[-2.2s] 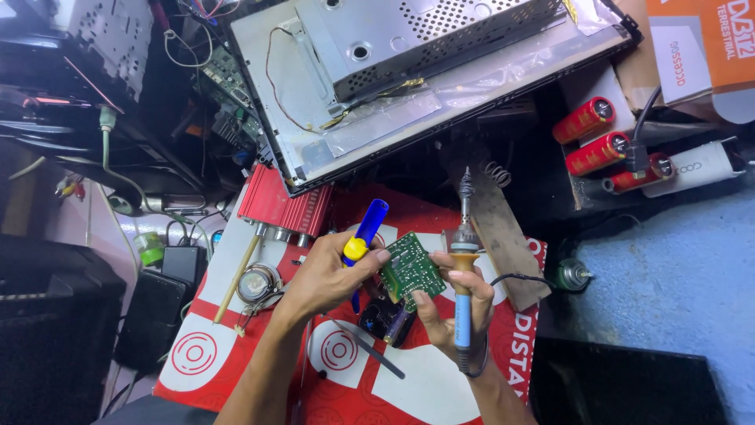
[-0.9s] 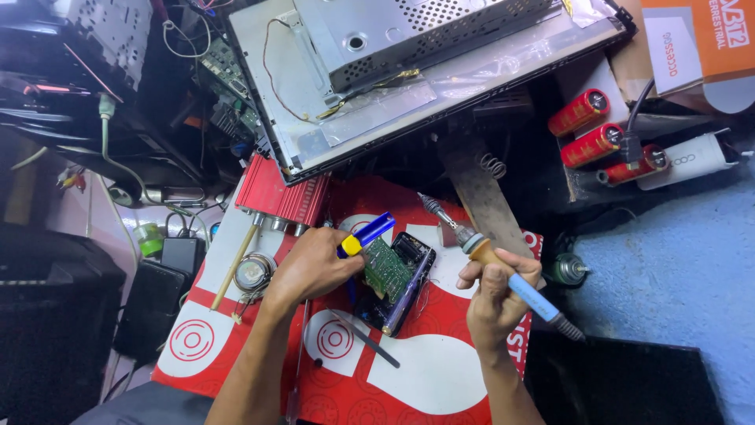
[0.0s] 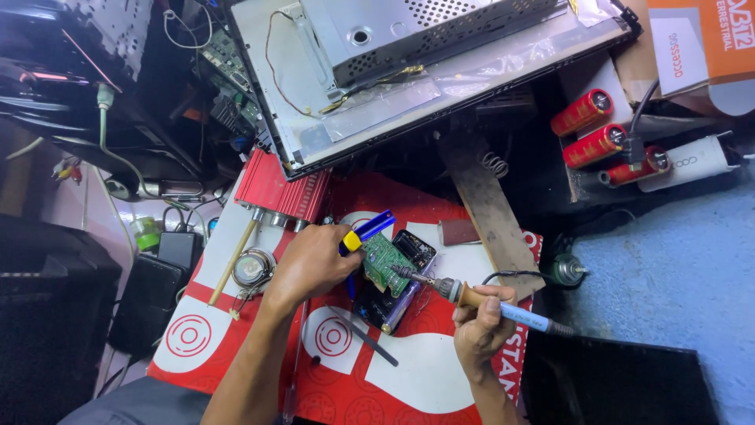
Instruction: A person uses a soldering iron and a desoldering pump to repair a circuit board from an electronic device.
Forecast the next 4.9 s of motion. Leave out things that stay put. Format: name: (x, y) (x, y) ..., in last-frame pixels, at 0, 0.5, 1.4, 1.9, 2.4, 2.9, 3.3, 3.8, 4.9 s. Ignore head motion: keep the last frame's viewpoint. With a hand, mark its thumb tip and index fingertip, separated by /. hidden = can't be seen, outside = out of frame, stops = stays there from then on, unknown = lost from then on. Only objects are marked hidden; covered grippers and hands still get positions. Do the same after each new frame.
soldering iron with blue and orange handle: (474, 299) (482, 297) (463, 296) (456, 289) (450, 288) (454, 279) (455, 268) stops
left hand: (358, 252)/(343, 256) (357, 247)/(347, 252) (353, 249)/(343, 248) (355, 249)/(344, 249) (356, 250)/(341, 249) (351, 249)/(343, 248) (361, 247)/(355, 230) (360, 248)/(356, 226) (359, 247)/(356, 221)
right hand: (493, 299)/(477, 295) (498, 297)/(483, 292) (477, 296)/(465, 291) (472, 286)/(458, 286) (459, 286)/(452, 286) (458, 275)/(453, 276) (461, 259)/(449, 262) (459, 259)/(451, 260) (458, 251)/(448, 259)

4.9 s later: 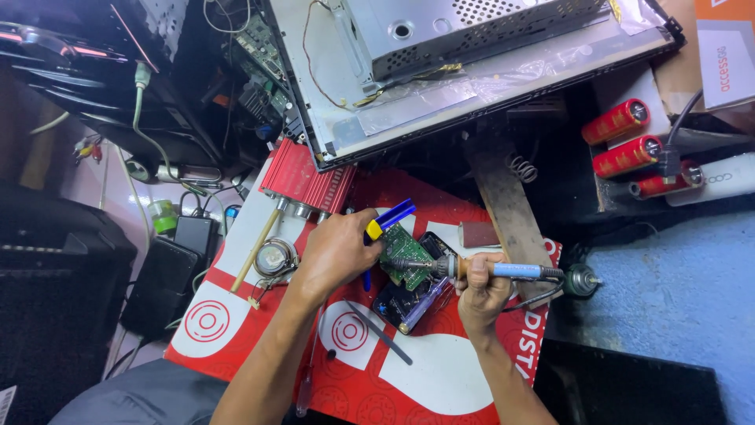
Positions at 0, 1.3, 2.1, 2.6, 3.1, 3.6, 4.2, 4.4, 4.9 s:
soldering iron with blue and orange handle: (472, 268) (469, 274) (461, 304) (462, 304) (463, 303) (460, 306) (465, 304) (469, 293) (472, 275)
blue and yellow desoldering pump: (376, 229) (365, 214) (361, 208) (321, 222) (362, 204) (387, 215) (387, 217) (381, 212) (380, 208)
left hand: (381, 245)/(378, 219) (396, 218)/(387, 209) (393, 218)/(382, 205) (304, 202)/(327, 236) (396, 216)/(386, 199) (414, 226)/(406, 203) (414, 228)/(404, 211) (409, 222)/(400, 206) (408, 222)/(398, 202)
right hand: (479, 255)/(467, 263) (474, 263)/(464, 267) (461, 306)/(465, 298) (466, 304)/(467, 297) (465, 302)/(467, 297) (461, 306)/(466, 299) (468, 307)/(469, 298) (472, 295)/(471, 287) (479, 266)/(465, 268)

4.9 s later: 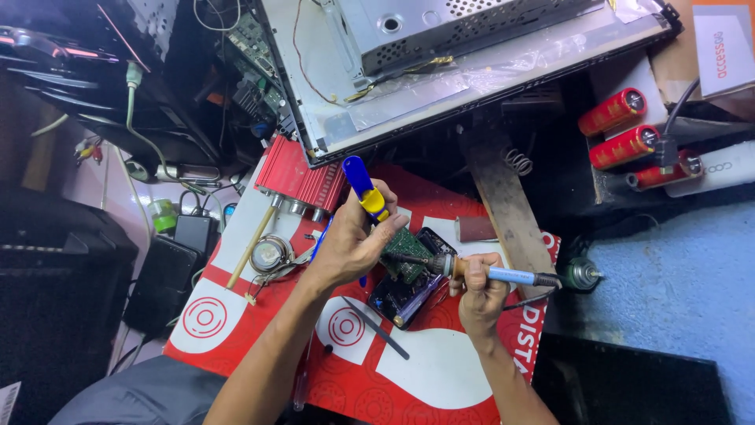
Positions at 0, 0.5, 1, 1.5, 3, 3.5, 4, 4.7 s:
soldering iron with blue and orange handle: (468, 269) (465, 282) (465, 283) (466, 286) (439, 331) (459, 301) (454, 306) (453, 309)
blue and yellow desoldering pump: (373, 203) (388, 216) (388, 214) (387, 215) (387, 215) (337, 198) (349, 201) (345, 203)
left hand: (401, 216)/(391, 197) (410, 230)/(408, 211) (409, 229)/(408, 214) (408, 228)/(407, 216) (409, 230)/(402, 217) (359, 190)/(354, 179) (371, 196)/(362, 194) (369, 200)/(359, 205)
right hand: (475, 260)/(462, 262) (470, 276)/(460, 273) (470, 277)/(456, 280) (471, 280)/(462, 277) (429, 328)/(434, 324) (459, 300)/(458, 298) (453, 306)/(453, 302) (451, 310)/(451, 306)

